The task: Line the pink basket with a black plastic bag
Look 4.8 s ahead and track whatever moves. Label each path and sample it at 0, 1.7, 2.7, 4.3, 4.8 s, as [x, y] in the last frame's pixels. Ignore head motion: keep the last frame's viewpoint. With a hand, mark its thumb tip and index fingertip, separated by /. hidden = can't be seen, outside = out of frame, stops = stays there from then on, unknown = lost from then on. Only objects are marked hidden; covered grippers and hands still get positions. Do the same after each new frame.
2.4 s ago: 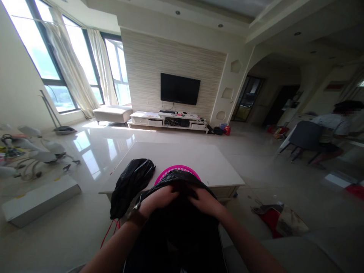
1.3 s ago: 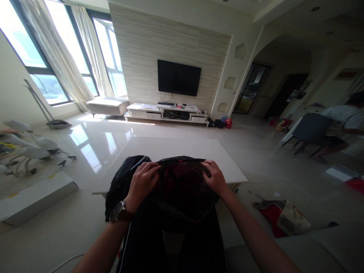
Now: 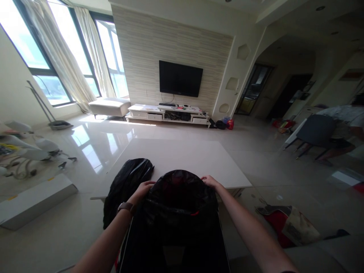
pink plastic basket: [180, 199] [179, 194] [184, 207] [188, 230] [189, 236]
black plastic bag: [180, 203] [179, 195] [184, 207] [187, 257] [190, 259]
right hand: [199, 181]/[200, 181] [198, 206]/[200, 205] [217, 225]/[215, 214] [244, 236]/[233, 219] [244, 222]/[236, 216]

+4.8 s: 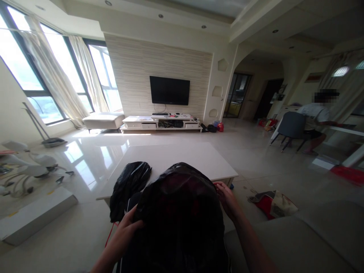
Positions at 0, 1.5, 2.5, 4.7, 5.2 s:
pink plastic basket: [180, 199] [167, 195] hidden [190, 217] [189, 214]
black plastic bag: [181, 212] [191, 212] [189, 224] [191, 219] [191, 215]
left hand: [143, 220]/[141, 203] [156, 212]/[153, 202] [141, 215]/[143, 205] [161, 231]/[161, 209] [161, 232]/[162, 212]
right hand: [216, 184]/[213, 185] [220, 201]/[218, 193] [224, 206]/[221, 197] unknown

